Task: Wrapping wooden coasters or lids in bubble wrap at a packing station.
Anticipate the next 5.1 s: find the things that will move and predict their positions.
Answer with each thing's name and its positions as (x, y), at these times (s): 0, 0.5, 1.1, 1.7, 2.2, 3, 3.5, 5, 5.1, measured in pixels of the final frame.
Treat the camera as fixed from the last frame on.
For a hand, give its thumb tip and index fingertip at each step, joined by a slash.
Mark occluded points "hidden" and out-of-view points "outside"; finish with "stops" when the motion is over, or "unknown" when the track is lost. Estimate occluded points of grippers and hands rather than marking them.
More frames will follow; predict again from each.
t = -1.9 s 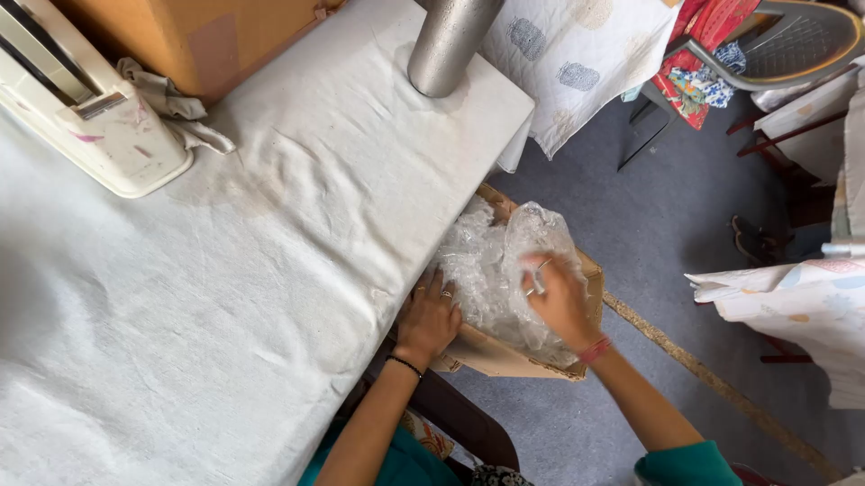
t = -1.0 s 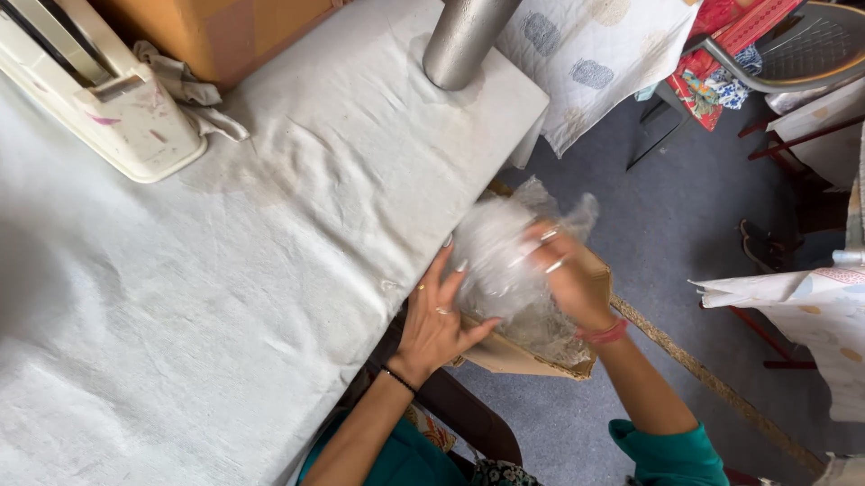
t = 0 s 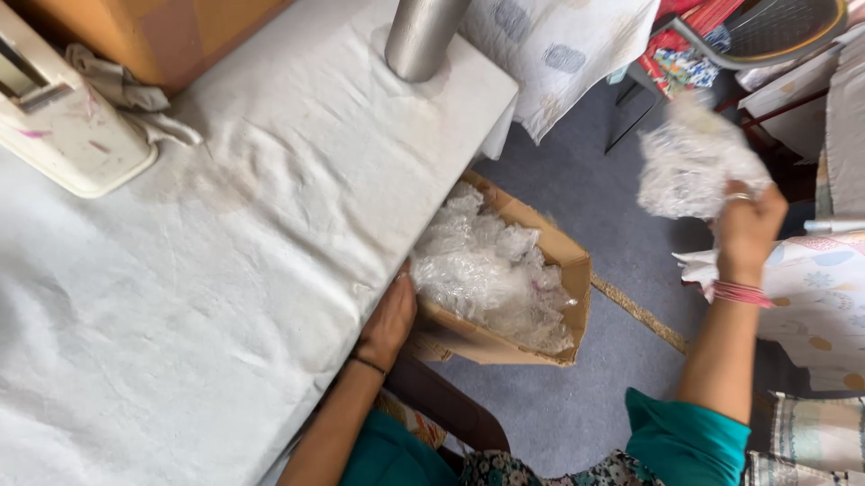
crumpled bubble wrap piece: (696, 162) (621, 159) outside outside outside hidden hidden hidden hidden
bunch of bubble wrap scraps: (487, 277) (487, 277) (487, 277) (487, 277) (487, 277) (476, 266) (481, 253) (493, 269) (497, 278)
left hand: (419, 292)/(414, 279) (483, 326)/(442, 263) outside outside outside (370, 444)/(363, 401) (330, 408)/(335, 403) stops
right hand: (734, 181)/(724, 191) (684, 181)/(633, 160) (211, 260)/(186, 256) outside/(233, 485) (382, 412)/(363, 393) (461, 266)/(466, 243) (502, 224)/(526, 197) (532, 286)/(536, 283) (545, 288)/(549, 284)

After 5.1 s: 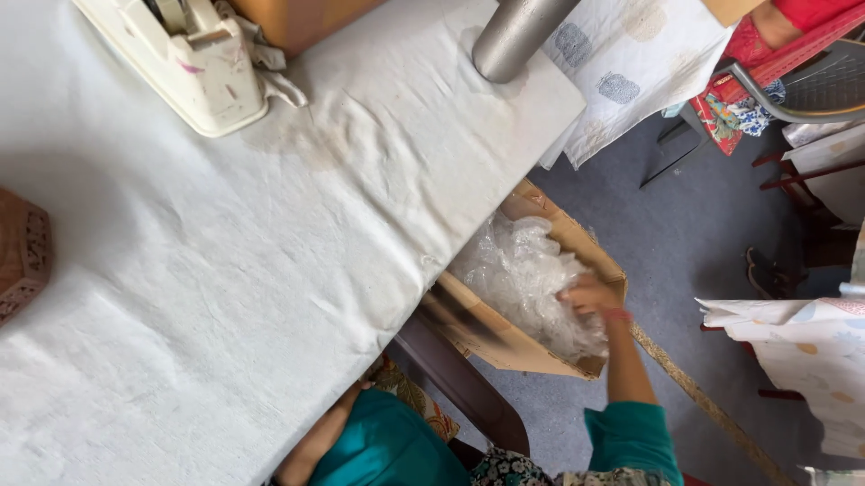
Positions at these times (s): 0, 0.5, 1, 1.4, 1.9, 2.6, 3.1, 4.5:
clear bubble wrap sheet: hidden hidden hidden (554, 257) (533, 274) (470, 316) (437, 360) outside
bunch of bubble wrap scraps: (527, 281) (552, 277) (553, 269) (521, 277) (573, 266) (578, 284) (582, 308) outside
left hand: (359, 385)/(356, 377) (353, 387)/(349, 377) (381, 456)/(378, 436) (396, 364)/(393, 338) (495, 313)/(490, 247) (453, 311)/(446, 290) (399, 404)/(398, 321) outside
right hand: (575, 296)/(580, 293) (446, 239)/(446, 222) (599, 221)/(582, 209) (577, 244)/(590, 246) (549, 276)/(541, 282) (528, 249)/(544, 246) (536, 237)/(544, 225) (54, 393)/outside

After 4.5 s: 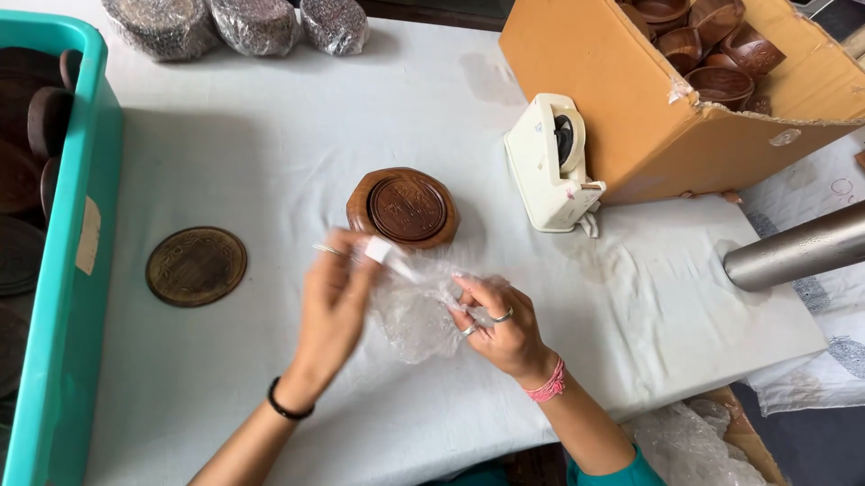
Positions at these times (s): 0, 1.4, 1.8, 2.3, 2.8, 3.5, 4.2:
clear bubble wrap sheet: (416, 304) (468, 356) (465, 352) (446, 359) (419, 295) (433, 296) (431, 305)
small white label: (377, 250) hidden (432, 297) hidden hidden hidden (339, 223)
left hand: (374, 256)/(382, 249) (458, 327)/(437, 281) (441, 299)/(465, 319) (430, 291)/(434, 308) (305, 208)/(335, 231) (347, 240)/(337, 211) (339, 233)/(350, 233)
right hand: (450, 306)/(451, 284) (460, 288)/(449, 282) (476, 286)/(471, 267) (472, 279)/(465, 275) (551, 229)/(537, 227) (567, 230)/(556, 226) (540, 243)/(560, 227)

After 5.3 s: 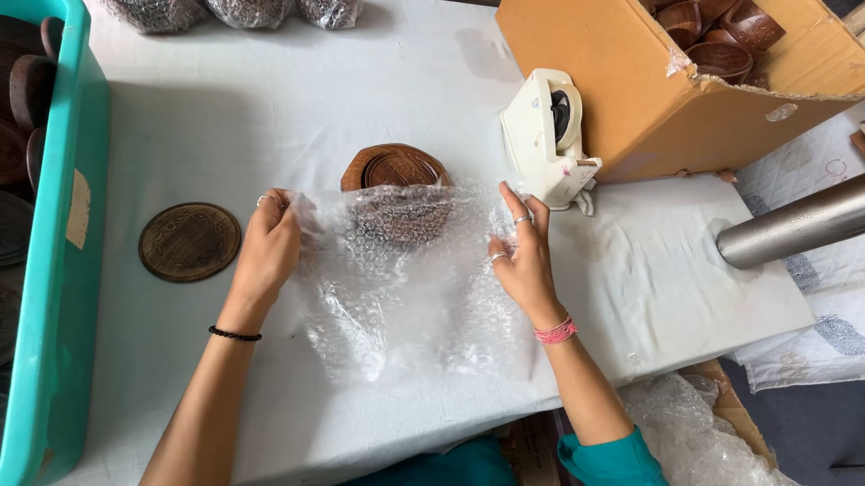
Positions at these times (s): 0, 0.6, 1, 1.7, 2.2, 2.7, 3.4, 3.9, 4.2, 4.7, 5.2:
clear bubble wrap sheet: (408, 283) (405, 290) (395, 308) (404, 322) (432, 327) (416, 328) (433, 327) (453, 274) (417, 309) (437, 314) (430, 315)
small white label: hidden hidden hidden (252, 232) (351, 358) (284, 343) hidden hidden hidden hidden hidden
left hand: (294, 204)/(306, 213) (306, 228)/(287, 208) (297, 223)/(287, 215) (270, 231)/(249, 236) (331, 334)/(331, 328) (290, 339)/(293, 331) (278, 477)/(265, 437) (494, 330)/(484, 304) (371, 312)/(360, 279) (407, 316)/(410, 282) (398, 329)/(398, 291)
right hand: (488, 242)/(503, 188) (466, 255)/(465, 241) (410, 356)/(392, 276) (411, 375)/(393, 281) (417, 355)/(422, 312) (403, 370)/(416, 293) (415, 308)/(394, 276) (403, 328)/(381, 272) (408, 355)/(407, 254) (618, 377)/(646, 396) (731, 395)/(723, 387)

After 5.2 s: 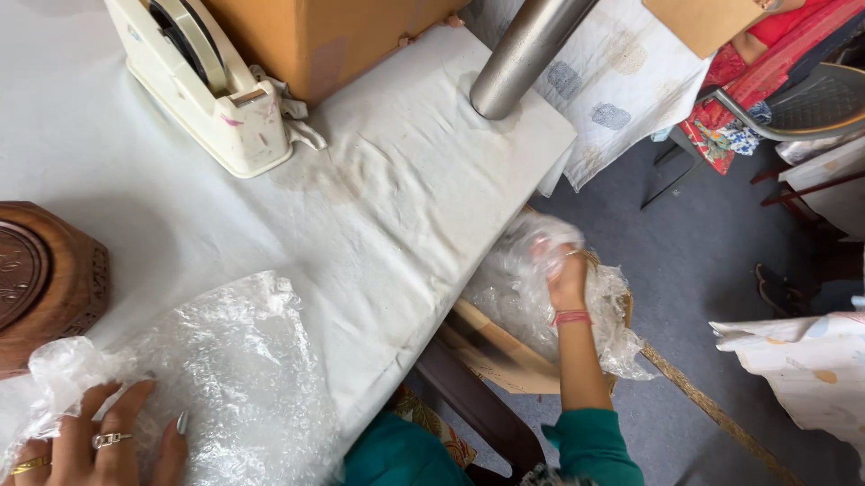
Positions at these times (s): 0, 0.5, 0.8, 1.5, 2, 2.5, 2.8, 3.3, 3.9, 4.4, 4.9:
clear bubble wrap sheet: (210, 385) (206, 381) (206, 382) (199, 388) (191, 389) (195, 387) (192, 388) (198, 390) stops
bunch of bubble wrap scraps: (547, 290) (547, 280) (548, 284) (563, 299) (581, 309) (568, 300) (564, 298) (573, 303) (561, 293) (550, 291) (575, 296)
left hand: (170, 434)/(136, 395) (161, 437)/(131, 396) (156, 436)/(127, 398) (156, 434)/(123, 398) (142, 436)/(111, 398) (149, 431)/(115, 395) (145, 431)/(113, 390) (158, 427)/(124, 387) (155, 426)/(125, 386) (161, 420)/(127, 383) (154, 422)/(122, 386)
right hand: (556, 240)/(549, 235) (617, 234)/(597, 219) (629, 236)/(640, 221) (453, 263)/(451, 241) (546, 240)/(540, 230) (521, 244)/(533, 233) (476, 253)/(472, 231) (459, 248)/(469, 236) (562, 232)/(555, 219) (555, 231)/(552, 226) (475, 279)/(483, 242)

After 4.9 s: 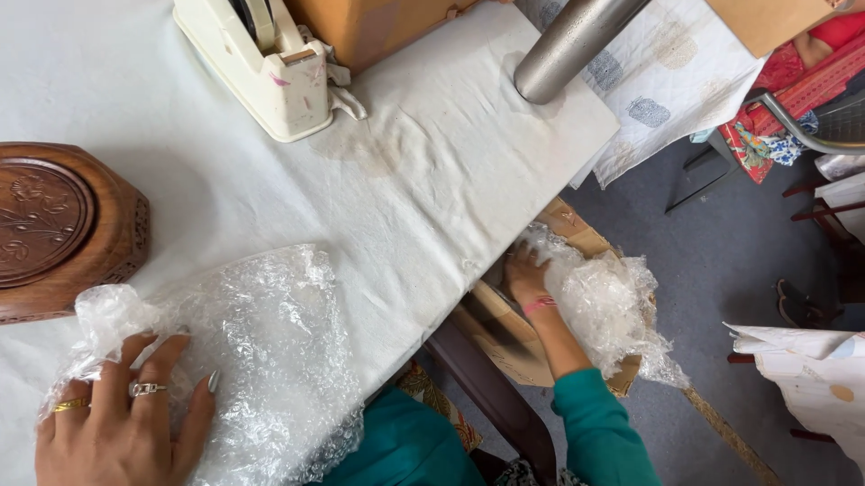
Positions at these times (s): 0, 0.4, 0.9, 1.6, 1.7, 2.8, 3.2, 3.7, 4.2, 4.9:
clear bubble wrap sheet: (236, 362) (233, 360) (234, 361) (237, 364) (236, 367) (228, 366) (233, 369) (236, 365) (235, 365) (237, 380)
bunch of bubble wrap scraps: (601, 300) (580, 285) (580, 285) (594, 293) (583, 294) (593, 296) (580, 286) (576, 284) (594, 291) (574, 275)
right hand: (501, 273)/(513, 237) (536, 246)/(544, 228) (574, 222)/(575, 217) (556, 266)/(537, 245) (557, 251)/(556, 237) (525, 256)/(542, 236) (597, 220)/(591, 217) (600, 239)/(597, 229) (521, 282)/(522, 269) (628, 216)/(620, 224)

